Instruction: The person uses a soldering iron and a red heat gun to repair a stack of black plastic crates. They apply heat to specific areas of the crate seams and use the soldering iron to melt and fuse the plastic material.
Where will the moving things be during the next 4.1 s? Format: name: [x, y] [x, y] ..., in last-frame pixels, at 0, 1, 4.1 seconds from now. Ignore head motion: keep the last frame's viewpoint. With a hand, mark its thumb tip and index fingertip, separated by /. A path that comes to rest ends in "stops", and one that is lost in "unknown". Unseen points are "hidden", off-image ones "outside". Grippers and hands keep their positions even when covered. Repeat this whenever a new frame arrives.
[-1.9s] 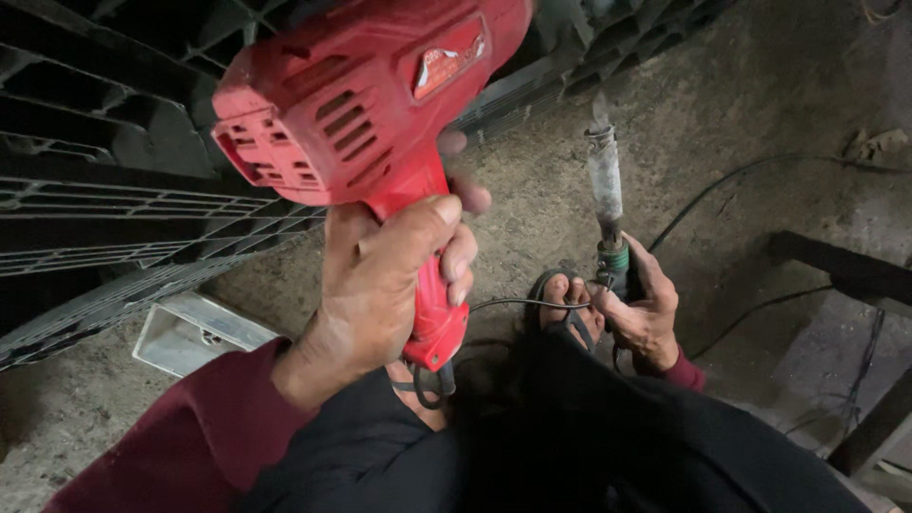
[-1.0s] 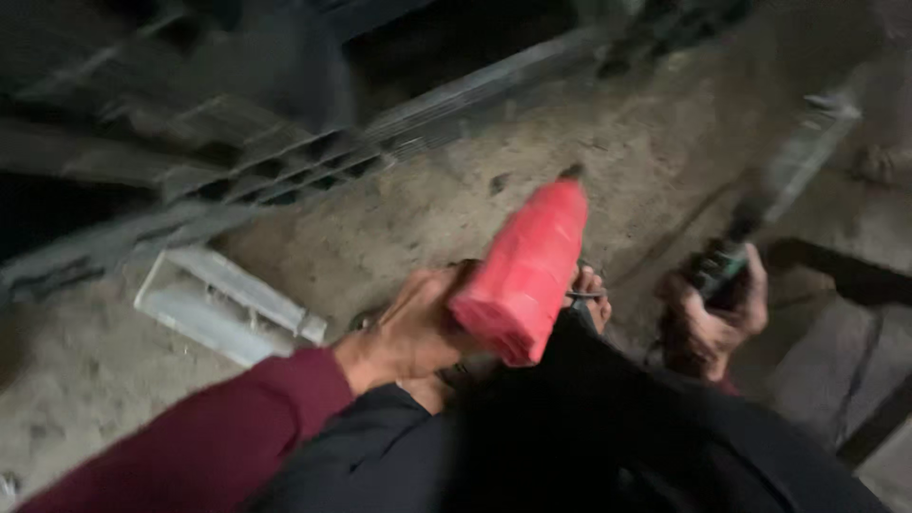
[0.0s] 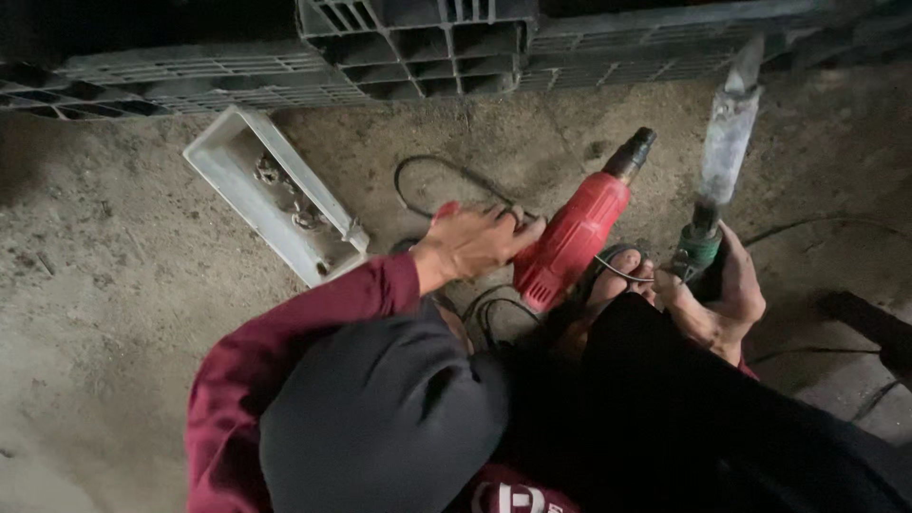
red heat gun: [573, 239] [594, 236] [594, 236]
soldering iron with green handle: [700, 239] [719, 245] [726, 111]
left hand: [504, 246]/[542, 220] [552, 268]/[584, 213] [715, 172]/[652, 146]
right hand: [668, 273]/[713, 231] [698, 266]/[750, 230] outside

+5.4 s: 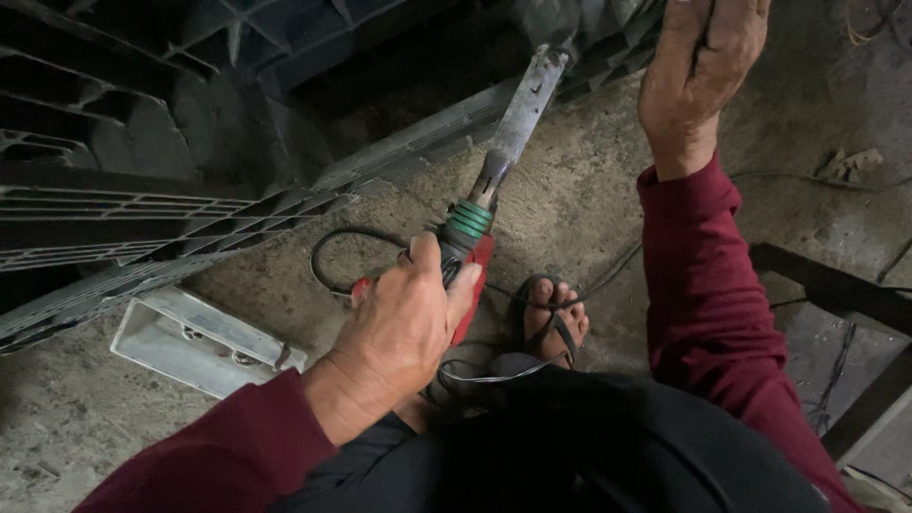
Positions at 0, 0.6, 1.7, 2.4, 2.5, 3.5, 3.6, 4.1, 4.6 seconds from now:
soldering iron with green handle: [469, 221] [455, 184] [443, 148] [478, 191] [480, 189] [469, 187] [467, 188] [462, 180] [465, 190]
left hand: [477, 271]/[434, 266] [464, 237]/[415, 222] [453, 208]/[413, 199] [489, 239]/[468, 235] [488, 240]/[462, 232] [478, 238]/[435, 223] [476, 236]/[434, 223] [473, 234]/[424, 222] [472, 245]/[422, 227]

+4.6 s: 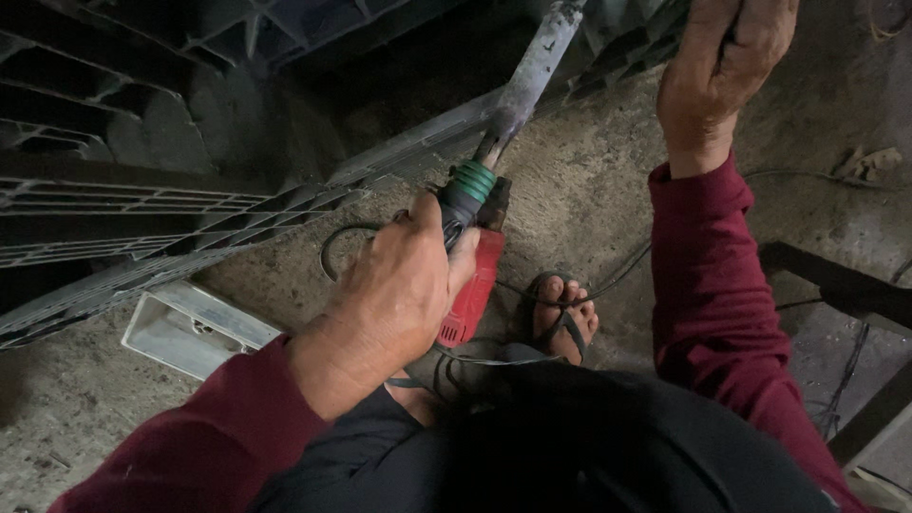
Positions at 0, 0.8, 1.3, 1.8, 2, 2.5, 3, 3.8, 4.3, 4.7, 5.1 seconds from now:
soldering iron with green handle: [472, 182] [462, 161] [488, 188] [489, 191] [487, 190] [487, 205] [488, 216] [562, 217] [673, 226] [694, 250] [684, 231]
left hand: [478, 238]/[427, 220] [473, 217]/[434, 211] [495, 244]/[470, 239] [498, 240]/[465, 233] [496, 243]/[463, 232] [491, 257]/[445, 232] [492, 265]/[452, 250] [579, 349]/[544, 274] [686, 388]/[635, 316] [677, 369]/[690, 335] [665, 343]/[682, 328]
right hand: outside/[707, 11] outside/[710, 14] outside outside/[717, 2] outside/[721, 12] outside/[723, 23] unknown

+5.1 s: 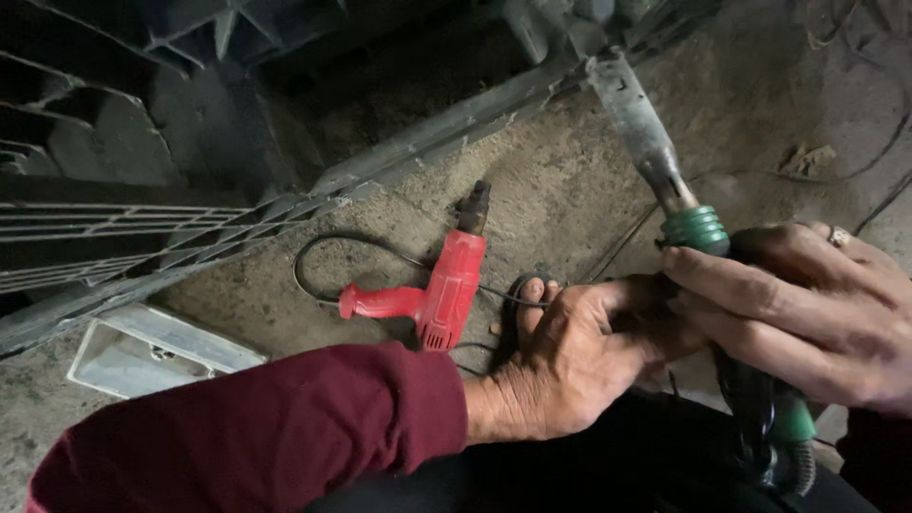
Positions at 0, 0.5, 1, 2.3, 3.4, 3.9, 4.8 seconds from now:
soldering iron with green handle: [694, 231] [667, 206] [657, 174] [699, 168] [653, 172] [654, 172] [661, 160]
left hand: [690, 338]/[696, 323] [649, 313]/[670, 297] [643, 291]/[659, 281] [674, 298]/[688, 300] [630, 295]/[651, 285] [620, 298]/[652, 276] [628, 291]/[657, 273]
right hand: [723, 341]/[690, 306] [695, 320]/[675, 293] [683, 303]/[660, 269] [709, 314]/[703, 248] [681, 298]/[652, 264] [681, 297]/[651, 256] [668, 309]/[663, 253]

